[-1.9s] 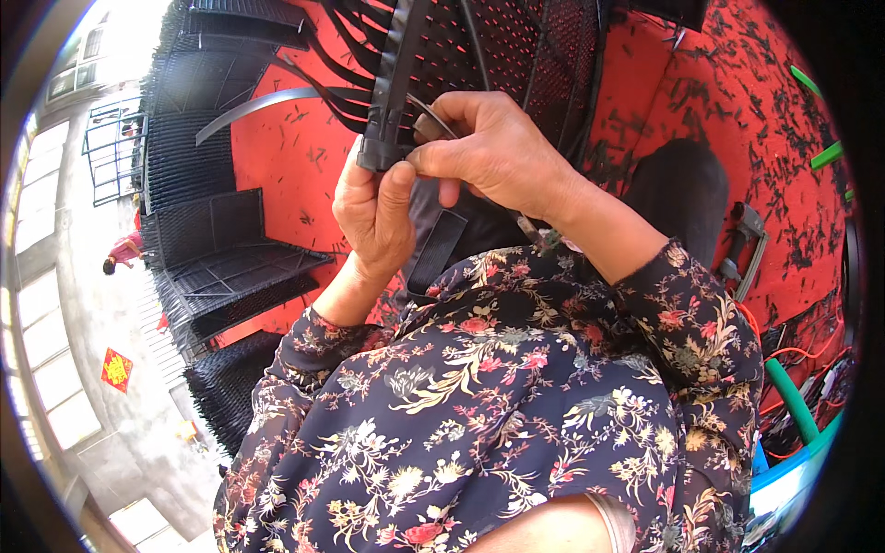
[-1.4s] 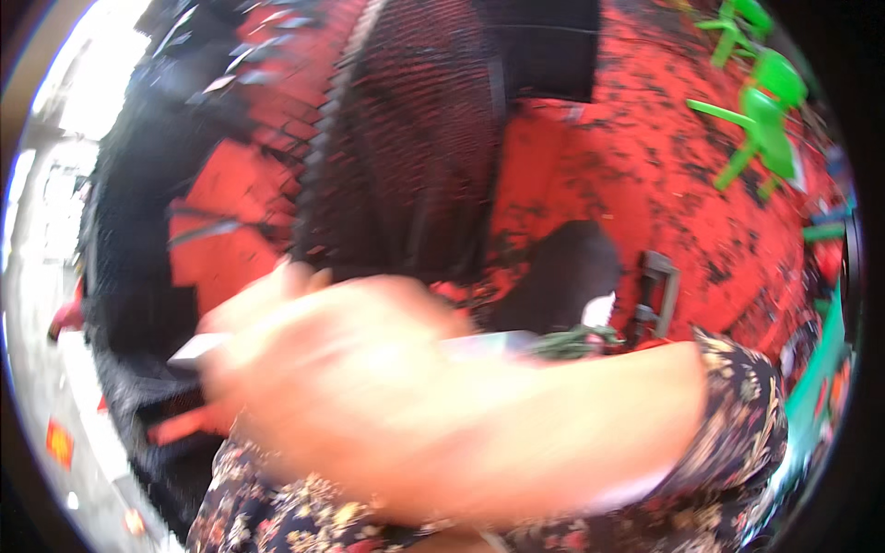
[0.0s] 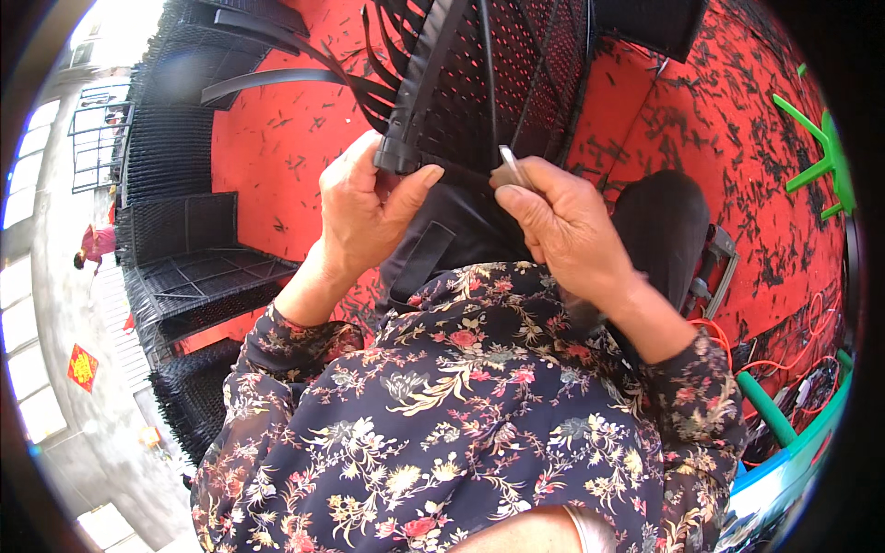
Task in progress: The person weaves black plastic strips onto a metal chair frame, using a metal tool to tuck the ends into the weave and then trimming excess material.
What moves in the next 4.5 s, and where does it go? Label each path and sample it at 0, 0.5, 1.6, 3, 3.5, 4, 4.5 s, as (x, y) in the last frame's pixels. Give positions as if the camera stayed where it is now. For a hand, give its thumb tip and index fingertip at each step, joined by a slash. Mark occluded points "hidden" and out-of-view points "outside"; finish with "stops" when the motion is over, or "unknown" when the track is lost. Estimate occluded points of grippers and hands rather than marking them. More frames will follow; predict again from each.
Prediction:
black woven chair frame: (491, 76) (496, 89) (491, 99) (495, 86) (498, 121) (529, 122) (532, 110)
pointed metal weaving tool with ribbon: (539, 214) (533, 224) (523, 199) (575, 194) (515, 237) (535, 252) (544, 232)
left hand: (440, 169)/(405, 160) (446, 181)/(399, 180) (446, 191)/(412, 179) (439, 121)/(449, 138) (441, 121)/(442, 129) (483, 140)/(468, 151) (485, 127)/(477, 133)
right hand: (500, 201)/(507, 197) (526, 213)/(503, 183) (511, 202)/(492, 182) (504, 184)/(493, 171) (491, 219)/(483, 199) (515, 251)/(513, 221) (540, 233)/(520, 188)

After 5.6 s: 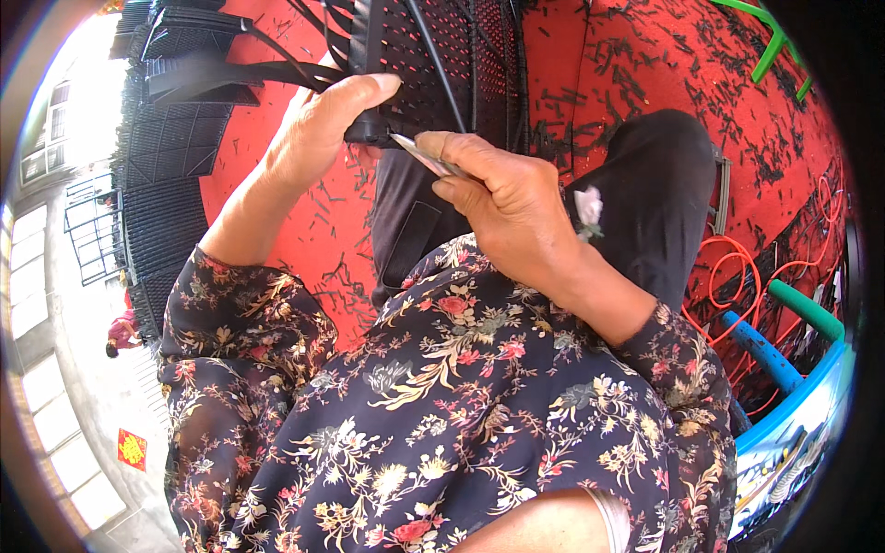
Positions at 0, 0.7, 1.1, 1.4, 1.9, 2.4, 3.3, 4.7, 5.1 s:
black woven chair frame: (442, 62) (446, 65) (455, 75) (468, 97) (492, 99) (491, 93) (483, 118) (482, 109) (482, 108)
pointed metal weaving tool with ribbon: (477, 187) (486, 170) (516, 157) (576, 162) (584, 203) (601, 201) (582, 210) (569, 193) (558, 230)
left hand: (372, 89)/(388, 89) (365, 111)/(385, 75) (394, 116)/(414, 137) (432, 130)/(450, 143) (451, 138)/(464, 140) (445, 137)/(465, 142) (455, 186)/(448, 152) (443, 169)/(445, 146) (456, 171)/(439, 131)
right hand: (439, 184)/(425, 145) (437, 178)/(447, 153) (468, 174)/(477, 152) (518, 197)/(515, 186) (542, 214)/(555, 204) (549, 195)/(553, 189) (519, 210)/(532, 203) (513, 201)/(521, 196) (520, 223)/(510, 227)

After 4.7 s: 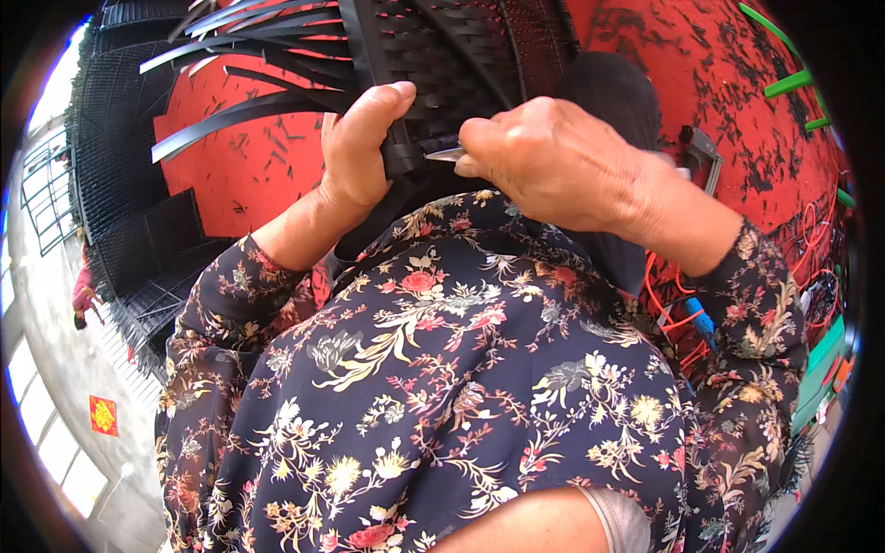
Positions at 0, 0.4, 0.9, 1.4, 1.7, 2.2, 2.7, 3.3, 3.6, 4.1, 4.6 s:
black woven chair frame: (459, 58) (459, 57) (458, 47) (459, 49) (457, 51) (457, 55) (444, 68) (450, 64) (444, 61) (451, 53) (439, 64)
pointed metal weaving tool with ribbon: (546, 160) (529, 198) (560, 189) (544, 184) (532, 179) (534, 166) (506, 172) (497, 173) (497, 143) (494, 174) (487, 163)
left hand: (406, 120)/(411, 95) (420, 122)/(406, 78) (399, 103)/(409, 76) (415, 122)/(405, 79) (394, 107)/(409, 86) (392, 117)/(404, 91) (409, 142)/(388, 102) (389, 126)/(373, 94) (383, 118)/(371, 86) (401, 114)/(375, 77) (408, 126)/(358, 79)
right hand: (483, 162)/(491, 156) (488, 186)/(476, 188) (549, 206)/(555, 175) (556, 193)/(524, 152) (549, 191)/(507, 150) (546, 174)/(491, 137) (490, 187)/(457, 150) (483, 183)/(450, 143) (490, 158)/(484, 131) (470, 181)/(473, 178) (464, 179)/(478, 163)

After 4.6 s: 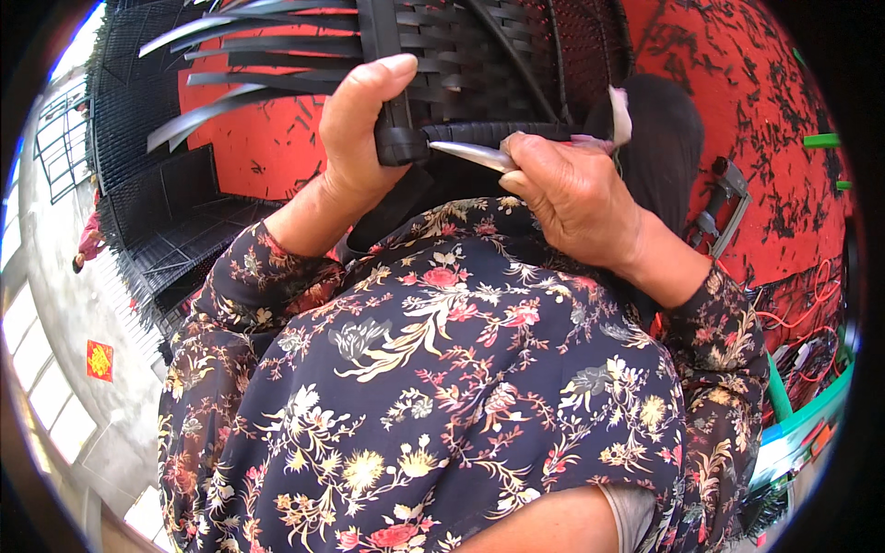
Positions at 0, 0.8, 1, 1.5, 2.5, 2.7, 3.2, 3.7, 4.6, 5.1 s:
black woven chair frame: (491, 58) (504, 46) (513, 43) (499, 41) (494, 19) (500, 19) (517, 30) (519, 31) (517, 18) (533, 20)
pointed metal weaving tool with ribbon: (526, 169) (529, 159) (535, 163) (530, 132) (506, 136) (525, 109) (518, 144) (529, 125) (503, 130) (568, 117)
left hand: (447, 116)/(405, 60) (436, 87)/(433, 29) (437, 86)/(444, 38) (450, 99)/(431, 54) (415, 58)/(412, 32) (417, 52)/(433, 36) (430, 69)/(427, 39) (447, 74)/(426, 37) (423, 51)/(425, 28) (447, 72)/(454, 44)
right hand: (500, 181)/(516, 167) (500, 166)/(523, 164) (509, 168)/(509, 169) (501, 145)/(528, 130) (465, 130)/(488, 149) (497, 121)/(512, 98) (483, 143)/(495, 169) (491, 134)/(521, 132) (472, 128)/(491, 167) (552, 123)/(556, 104)

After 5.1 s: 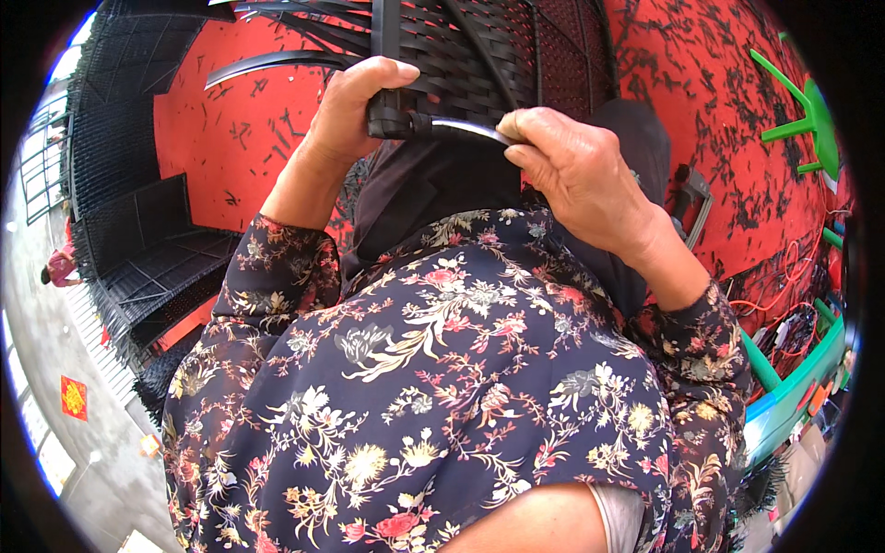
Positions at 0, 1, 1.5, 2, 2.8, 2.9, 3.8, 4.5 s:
black woven chair frame: (491, 55) (499, 47) (495, 43) (488, 35) (499, 32) (505, 32) (509, 53) (513, 58)
pointed metal weaving tool with ribbon: (526, 148) (568, 146) (539, 153) (564, 142) (584, 128) (559, 140) (484, 167) (483, 170)
left hand: (409, 108)/(415, 80) (420, 82)/(439, 80) (420, 98)/(419, 69) (425, 109)/(417, 73) (407, 70)/(436, 66) (403, 67)/(432, 60) (421, 75)/(425, 51) (427, 87)/(431, 51)
right hand: (511, 154)/(515, 136) (508, 133)/(538, 129) (480, 133)/(502, 143) (500, 130)/(504, 134) (503, 113)/(501, 114) (493, 120)/(494, 125) (453, 141)/(465, 171) (458, 147)/(460, 177)

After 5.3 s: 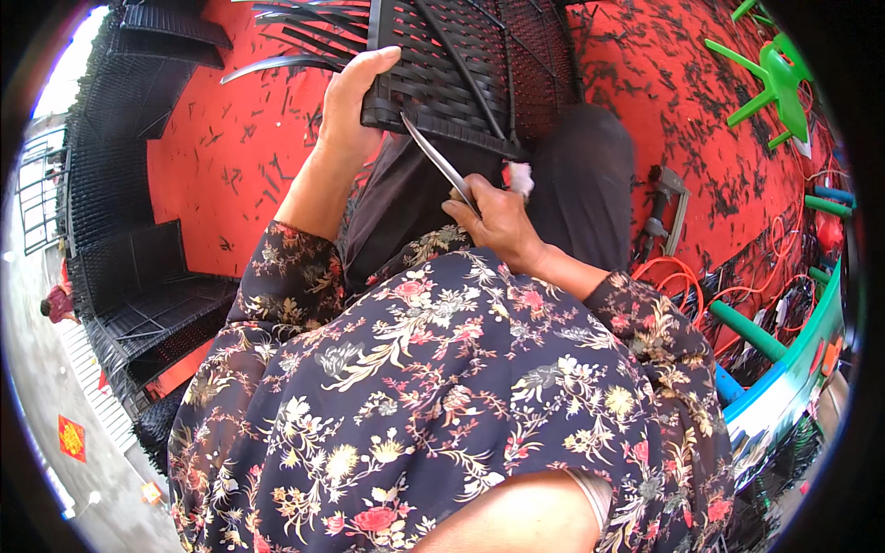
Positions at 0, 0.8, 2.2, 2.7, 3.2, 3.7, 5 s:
black woven chair frame: (473, 69) (518, 24) (636, 158) (733, 12) outside outside outside
pointed metal weaving tool with ribbon: (456, 182) (534, 117) (790, 197) (735, 460) (785, 448) (785, 448) hidden
left hand: (378, 68)/(401, 54) outside/(451, 17) (732, 139)/(771, 142) (667, 161)/(688, 115) (620, 161)/(683, 94) (630, 158)/(695, 94) (502, 177)/(588, 83)
right hand: (446, 205)/(467, 202) (472, 121)/(473, 131) (679, 184)/(689, 163) (721, 428)/(726, 434) (734, 366)/(744, 352) (655, 167)/(671, 138) (541, 160)/(549, 145)

